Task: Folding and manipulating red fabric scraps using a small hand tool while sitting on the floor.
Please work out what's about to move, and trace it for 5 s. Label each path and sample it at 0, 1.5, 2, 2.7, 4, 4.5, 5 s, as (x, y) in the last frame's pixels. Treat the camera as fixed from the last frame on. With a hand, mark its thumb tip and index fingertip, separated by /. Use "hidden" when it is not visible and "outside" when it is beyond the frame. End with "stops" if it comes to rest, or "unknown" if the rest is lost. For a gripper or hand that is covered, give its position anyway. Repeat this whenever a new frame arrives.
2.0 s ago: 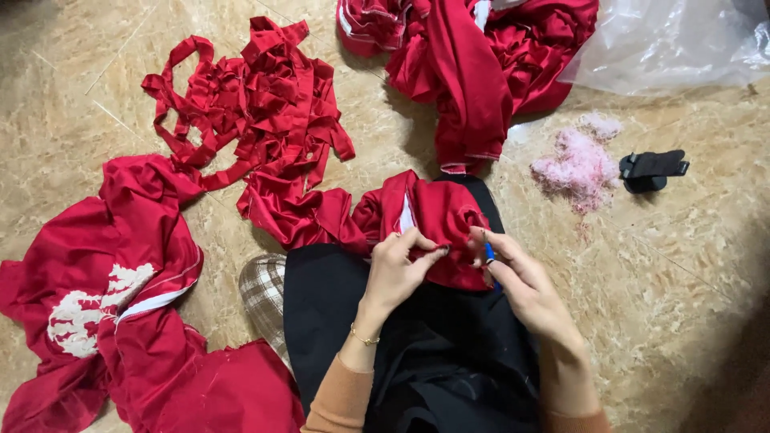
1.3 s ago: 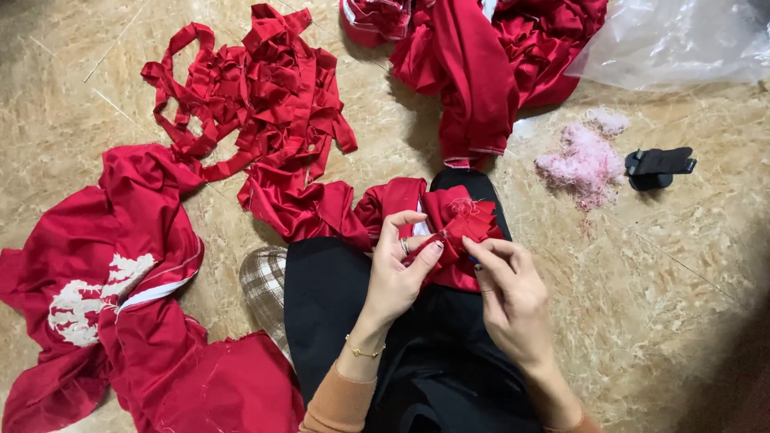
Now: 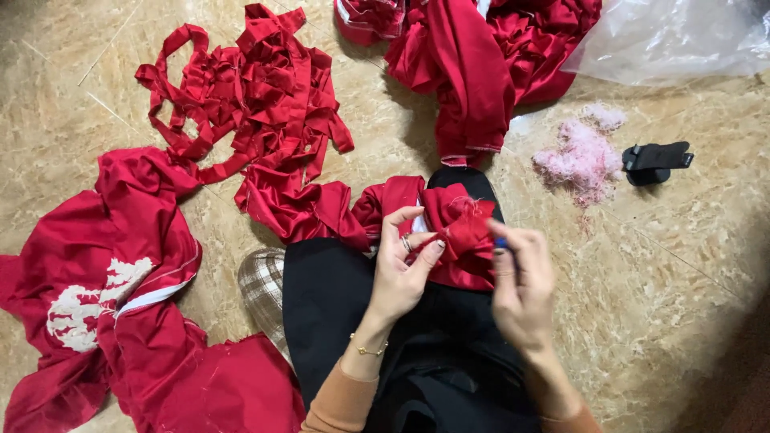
red garment piece with white stripe: (403, 202) (395, 206) (394, 206) (389, 211) (324, 229) (302, 247) (295, 242)
blue seam ripper: (500, 244) hidden (557, 278) stops
long red fabric strip: hidden hidden hidden (461, 263) (559, 238) (462, 280) (568, 299)
left hand: (441, 245)/(424, 212) (429, 219)/(433, 226) (455, 242)/(438, 206) (432, 269)/(447, 223) (273, 237)/(281, 237) (278, 220)/(285, 223) (203, 248)/(210, 230)
right hand: (498, 246)/(485, 224) (539, 238)/(547, 232) (460, 235)/(458, 233) (470, 258)/(462, 261) (634, 273)/(632, 257) (507, 299)/(509, 263) (653, 302)/(642, 305)

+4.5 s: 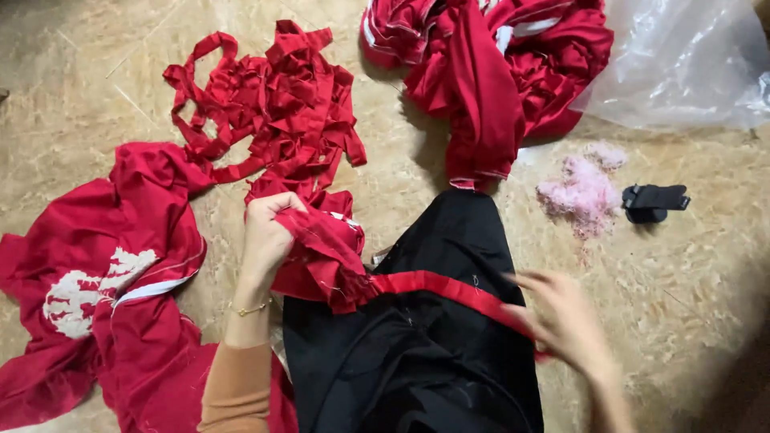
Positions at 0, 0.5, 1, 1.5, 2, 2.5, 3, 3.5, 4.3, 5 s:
red garment piece with white stripe: (319, 247) (304, 247) (314, 238) (330, 231) (323, 221) (285, 201) (327, 212) (344, 219) (437, 244) (435, 242)
blue seam ripper: (560, 302) (560, 302) (560, 302) (560, 302) (560, 302) (560, 302) (560, 302) hidden hidden (544, 289)
long red fabric strip: (469, 295) (567, 328) (540, 337) (508, 305) (551, 349) (585, 364) (560, 367) (280, 83) hidden hidden
left hand: (300, 218)/(307, 222) (215, 243)/(225, 226) (378, 262)/(385, 236) (277, 139)/(289, 140) (260, 149)/(276, 145) (209, 158)/(219, 145) (274, 213)/(285, 206) (439, 275)/(436, 266) (497, 284)/(504, 279) (492, 289)/(509, 279)
right hand: (510, 318)/(514, 284) (650, 338)/(639, 340) (443, 297)/(457, 269) (543, 349)/(543, 327) (428, 288)/(446, 238) (602, 349)/(608, 349) (577, 387)/(585, 378) (313, 108)/(357, 18) (547, 309)/(552, 301) (515, 275)/(517, 275)

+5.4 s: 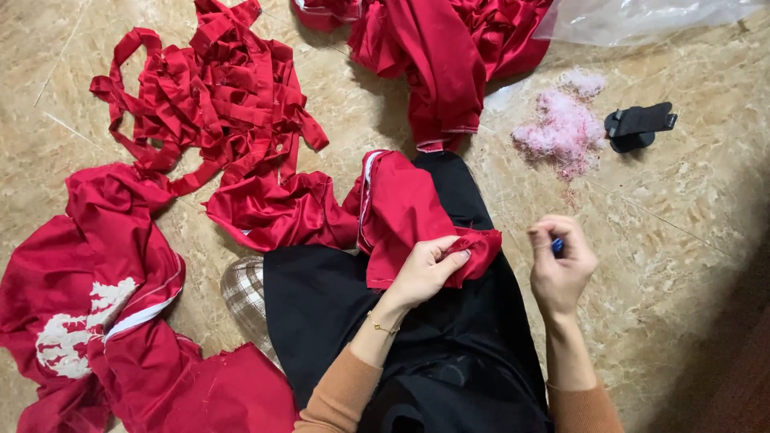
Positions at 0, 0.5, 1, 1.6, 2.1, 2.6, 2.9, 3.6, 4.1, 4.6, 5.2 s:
red garment piece with white stripe: (395, 214) (391, 214) (391, 214) (394, 213) (397, 211) (395, 212) (393, 212) (394, 211) (394, 214) (394, 205) (347, 215)
blue seam ripper: (557, 245) (519, 252) (503, 259) (564, 250) (515, 256) (494, 262) (516, 259) (495, 263) (506, 262) (531, 242) (400, 237)
left hand: (465, 253)/(479, 245) (464, 257)/(475, 250) (469, 262)/(478, 249) (466, 258)/(467, 256) (459, 265)/(468, 255) (453, 275)/(458, 263) (456, 271)/(457, 268) (455, 272)/(462, 269) (437, 288)/(452, 268) (439, 248)/(433, 249) (319, 196)/(307, 198)
right hand: (525, 224)/(525, 232) (494, 235)/(493, 239) (478, 244)/(480, 246) (537, 227)/(535, 234) (494, 238)/(490, 239) (468, 251)/(466, 251) (491, 246)/(488, 246) (467, 253)/(469, 249) (476, 257)/(474, 247) (500, 229)/(497, 234) (381, 231)/(379, 232)

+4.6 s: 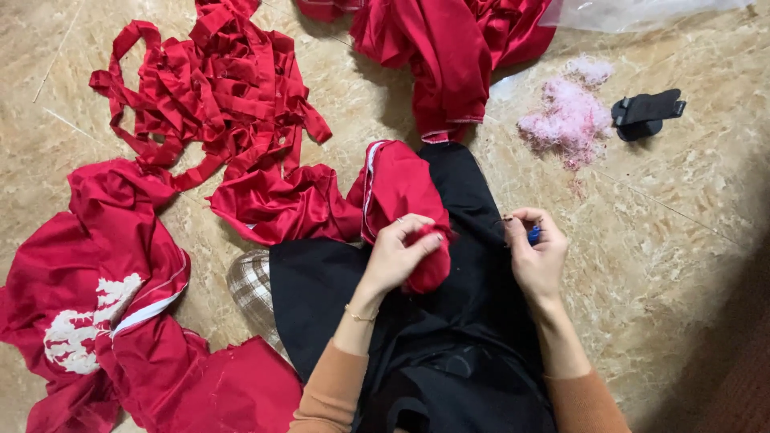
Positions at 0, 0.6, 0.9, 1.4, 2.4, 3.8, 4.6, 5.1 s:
red garment piece with white stripe: (395, 198) (346, 210) (433, 249) (417, 236) (426, 243) (434, 252) (436, 245) (443, 251)
blue seam ripper: (534, 235) (401, 231) (556, 175) (471, 233) (465, 233) (474, 231) (534, 216) (503, 222)
left hand: (441, 242)/(435, 243) (318, 191)/(306, 193) (373, 241)/(362, 238) (412, 244)/(415, 240) (437, 241)/(432, 224) (434, 245)/(440, 226) (425, 245)/(436, 227) (456, 213)/(461, 202)
right hand: (503, 222)/(499, 227) (381, 226)/(379, 226) (516, 189)/(517, 192) (446, 227)/(444, 217) (448, 223)/(444, 217) (461, 218)/(464, 215) (518, 197)/(517, 198) (481, 213)/(483, 209)

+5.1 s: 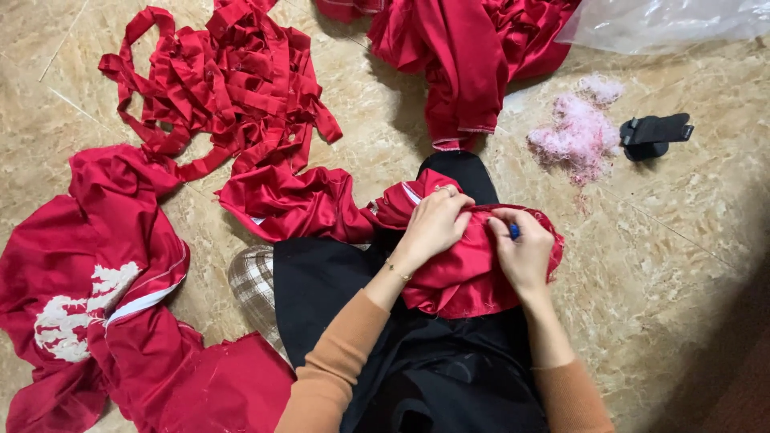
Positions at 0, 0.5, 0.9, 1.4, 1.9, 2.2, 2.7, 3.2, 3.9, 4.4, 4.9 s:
red garment piece with white stripe: (451, 255) (445, 246) (438, 250) (439, 251) (437, 251) (441, 256) (447, 247) (466, 249) (457, 248) (439, 266) (436, 248)
blue seam ripper: (514, 230) (528, 213) (481, 243) (528, 246) (540, 239) (547, 243) (750, 193) (650, 137) (539, 260) (660, 263) (584, 291)
left hand: (467, 217)/(471, 207) (447, 217)/(454, 211) (437, 224)/(446, 218) (436, 227)/(443, 222) (435, 229)/(444, 225) (445, 236)/(454, 232) (439, 226)/(445, 220) (482, 207)/(479, 201) (497, 193)/(502, 188) (352, 233)/(359, 227) (431, 259)/(433, 248)
right hand: (491, 219)/(494, 215) (512, 196)/(508, 198) (465, 222)/(467, 220) (503, 218)/(500, 220) (524, 212)/(520, 218) (529, 216)/(525, 222) (722, 152)/(720, 156) (625, 130)/(620, 133) (507, 261)/(546, 233) (620, 257)/(625, 267) (464, 255)/(460, 237)

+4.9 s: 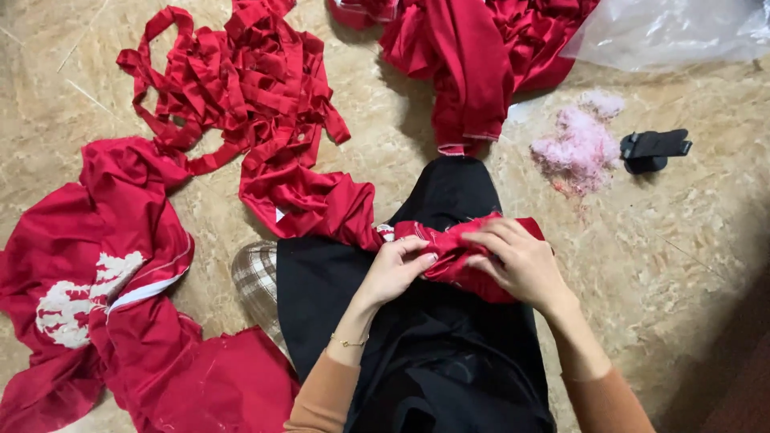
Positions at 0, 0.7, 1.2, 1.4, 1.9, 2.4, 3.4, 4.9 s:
blue seam ripper: (582, 291) (501, 320) (478, 260) (528, 263) (493, 270) (475, 282) (506, 263) (483, 281)
left hand: (433, 258)/(435, 248) (427, 258)/(431, 253) (426, 263)/(435, 251) (428, 260)/(437, 249) (440, 265)/(448, 259) (440, 263)/(447, 260) (448, 266)/(458, 253) (453, 277)/(455, 268)
right hand: (466, 253)/(464, 236) (457, 318)/(460, 309) (453, 241)/(447, 244) (498, 236)/(493, 238) (475, 242)/(469, 244) (457, 250)/(456, 250) (478, 244)/(478, 245) (455, 256)/(457, 258)

